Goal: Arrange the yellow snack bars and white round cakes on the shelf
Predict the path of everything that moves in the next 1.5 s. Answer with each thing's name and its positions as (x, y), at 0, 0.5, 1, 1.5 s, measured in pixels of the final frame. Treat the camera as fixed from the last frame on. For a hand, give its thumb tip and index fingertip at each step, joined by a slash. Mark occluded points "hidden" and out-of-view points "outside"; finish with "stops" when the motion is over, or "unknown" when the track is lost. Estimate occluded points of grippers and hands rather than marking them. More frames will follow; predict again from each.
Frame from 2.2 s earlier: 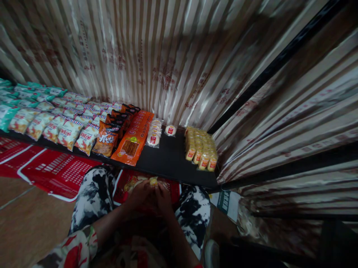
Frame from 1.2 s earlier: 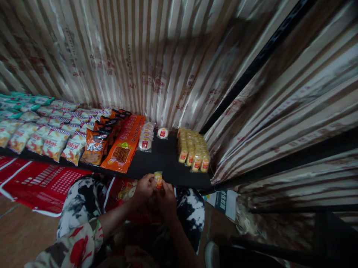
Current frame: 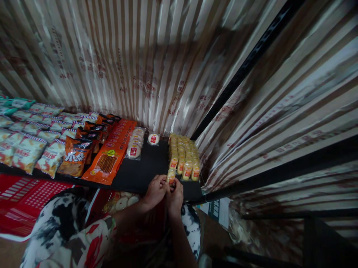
yellow wrapped snack bar: (171, 177) (175, 172) (176, 169) (175, 169)
left hand: (165, 184)/(169, 178) (169, 179)/(173, 173) (169, 175)/(173, 170) (167, 178)/(172, 171)
right hand: (169, 183)/(173, 178) (173, 176)/(177, 172) (174, 174)/(177, 171) (174, 176)/(174, 173)

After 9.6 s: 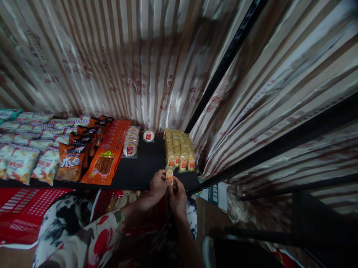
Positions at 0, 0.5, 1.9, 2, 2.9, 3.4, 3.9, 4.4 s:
yellow wrapped snack bar: (169, 176) (175, 176) (179, 165) (179, 165) (178, 164) (180, 163) stops
left hand: (167, 180)/(167, 174) (168, 179)/(172, 173) (165, 177)/(170, 165) (165, 177)/(170, 165) (167, 172)/(168, 160) (170, 167)/(168, 158) (171, 168)/(169, 158) (174, 170)/(169, 158)
right hand: (170, 183)/(172, 177) (172, 180)/(178, 175) (177, 168)/(183, 166) (177, 168)/(183, 166) (177, 167)/(181, 166) (178, 167)/(180, 168) (179, 168)/(180, 167) (181, 169)/(181, 167)

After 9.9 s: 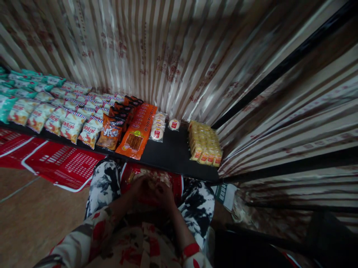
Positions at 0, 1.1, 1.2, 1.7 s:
yellow wrapped snack bar: (152, 184) (151, 183) (148, 183) (145, 180)
left hand: (150, 177)/(151, 179) (145, 185)/(146, 175) (144, 185)/(145, 175) (142, 183)/(142, 175)
right hand: (157, 190)/(155, 189) (163, 185)/(158, 186) (163, 184)/(157, 185) (159, 180)/(154, 180)

